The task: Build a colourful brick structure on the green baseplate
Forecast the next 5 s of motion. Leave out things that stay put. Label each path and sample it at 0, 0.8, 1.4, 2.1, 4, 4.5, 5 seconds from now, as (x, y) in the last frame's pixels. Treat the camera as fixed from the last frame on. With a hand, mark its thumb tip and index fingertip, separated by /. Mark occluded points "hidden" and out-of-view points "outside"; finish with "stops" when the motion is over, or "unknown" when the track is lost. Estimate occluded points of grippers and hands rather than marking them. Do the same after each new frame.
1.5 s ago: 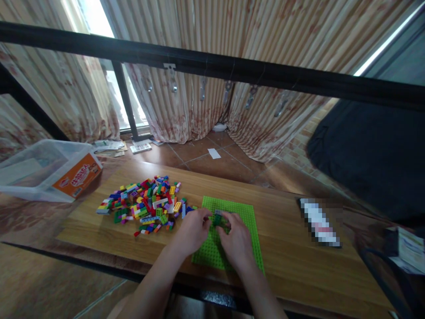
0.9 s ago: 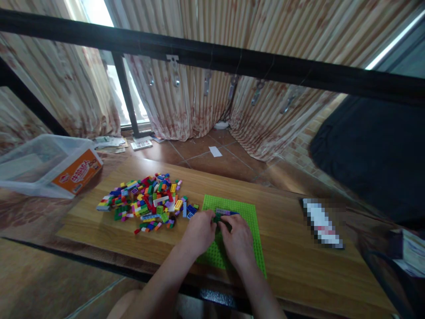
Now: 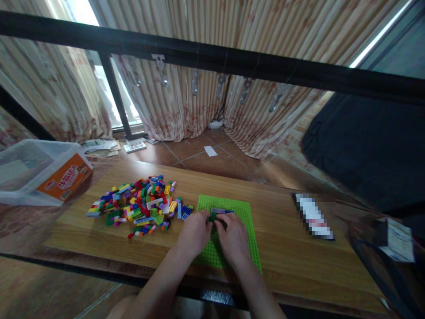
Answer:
left hand: (209, 223)/(212, 223) (204, 222)/(209, 221) (207, 222)/(211, 224) (210, 221)/(210, 227) (209, 224)/(213, 211) stops

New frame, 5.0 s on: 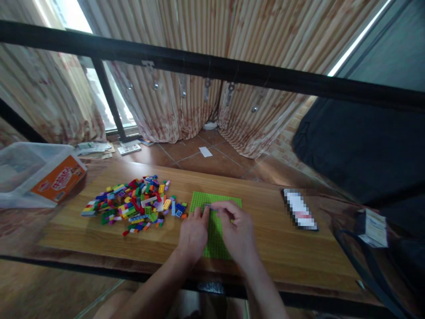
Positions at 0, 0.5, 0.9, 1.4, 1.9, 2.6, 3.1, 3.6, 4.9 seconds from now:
small light blue brick: (179, 214) (179, 214) (179, 214) (179, 214) (196, 211) (222, 208) (229, 213) (192, 231) (173, 223)
dark blue brick: (181, 208) (181, 208) (181, 208) (181, 208) (181, 208) (181, 208) (181, 208) (181, 208) (186, 194)
left hand: (200, 221)/(208, 209) (202, 226)/(207, 211) (171, 202)/(177, 197) (148, 189)/(152, 184) (133, 186)/(134, 181) (179, 198)/(182, 195) (197, 208)/(203, 208) (174, 191)/(175, 188) (132, 185)/(135, 183)
right hand: (211, 223)/(209, 216) (228, 219)/(226, 212) (213, 217)/(209, 214) (183, 223)/(178, 217) (172, 220)/(169, 220) (220, 208)/(221, 205) (226, 215)/(226, 210) (194, 234)/(189, 230) (183, 200)/(187, 192)

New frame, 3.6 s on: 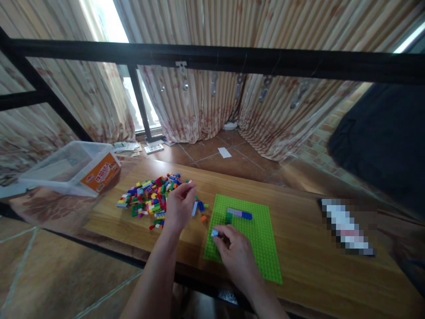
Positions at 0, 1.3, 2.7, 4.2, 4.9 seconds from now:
small light blue brick: (214, 233) (195, 222) stops
dark blue brick: (201, 206) (208, 194) (235, 234) (229, 230) (230, 229)
left hand: (198, 190)/(199, 187) (161, 181)/(163, 180) (221, 220)/(225, 227) (223, 227)/(228, 216) (223, 226)/(229, 215)
right hand: (217, 236)/(212, 232) (207, 201)/(211, 192) (237, 240)/(235, 228) (235, 236)/(230, 235) (233, 234)/(230, 235)

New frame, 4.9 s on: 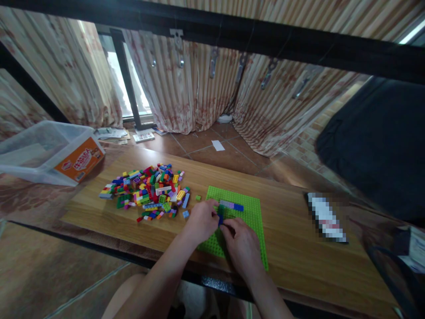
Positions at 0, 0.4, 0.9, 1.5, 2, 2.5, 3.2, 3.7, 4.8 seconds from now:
yellow brick: (181, 195) (181, 195) (181, 195) (181, 195) (181, 195) (181, 195) hidden hidden (251, 211)
left hand: (214, 217)/(220, 207) (214, 217)/(219, 207) (213, 218)/(218, 212) (217, 211)/(217, 211) (219, 218)/(215, 215) (221, 214)/(219, 215) (181, 195)/(186, 192) (178, 196)/(184, 192) (241, 208)/(239, 202)
right hand: (224, 226)/(221, 227) (224, 226)/(217, 220) (221, 226)/(216, 223) (260, 214)/(253, 210) (256, 214)/(249, 210) (236, 213)/(236, 202) (223, 218)/(225, 206) (249, 211)/(246, 204) (250, 216)/(249, 205)

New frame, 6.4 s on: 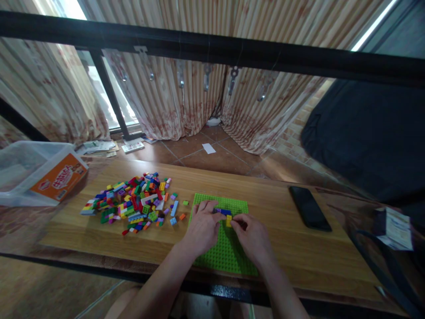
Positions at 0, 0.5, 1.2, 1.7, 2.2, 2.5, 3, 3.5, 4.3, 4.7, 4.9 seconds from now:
long light blue brick: (175, 207) (175, 207) (175, 207) (175, 207) (175, 207) (175, 207) (175, 207) hidden hidden hidden (188, 200)
left hand: (217, 224)/(228, 219) (218, 226)/(228, 220) (215, 233)/(229, 220) (219, 230)/(228, 220) (208, 218)/(221, 209) (194, 204)/(203, 196) (199, 210)/(206, 204) (192, 202)/(200, 198) (174, 209)/(175, 209) (174, 205)/(175, 207) (190, 203)/(190, 206)
right hand: (233, 221)/(231, 223) (232, 220)/(229, 221) (231, 219)/(228, 221) (230, 219)/(227, 221) (239, 214)/(235, 219) (230, 222)/(234, 229) (228, 223)/(232, 231) (230, 216)/(232, 224) (226, 213)/(226, 220) (229, 212)/(228, 220) (226, 212)/(224, 218)

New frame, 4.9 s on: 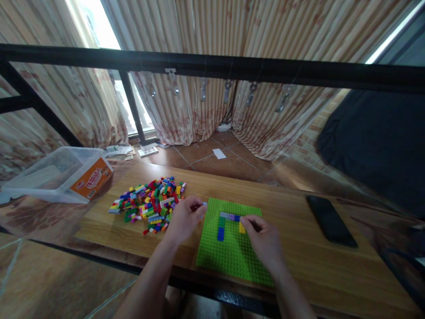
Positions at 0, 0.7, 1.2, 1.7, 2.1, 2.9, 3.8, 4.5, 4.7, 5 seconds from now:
long light blue brick: (204, 204) (230, 218) (204, 221) (210, 215) (223, 215) (230, 220) stops
left hand: (207, 207)/(206, 211) (220, 212)/(222, 215) (186, 211)/(193, 210) (207, 212)/(210, 213) (216, 214)/(217, 219) (219, 220)/(224, 219) (219, 219)/(222, 216) (223, 216)/(223, 214) stops
right hand: (242, 218)/(239, 224) (230, 223)/(227, 221) (206, 226)/(204, 225) (214, 218)/(212, 217) (229, 218)/(228, 216) (238, 221)/(236, 220) (240, 218)/(240, 213) stops

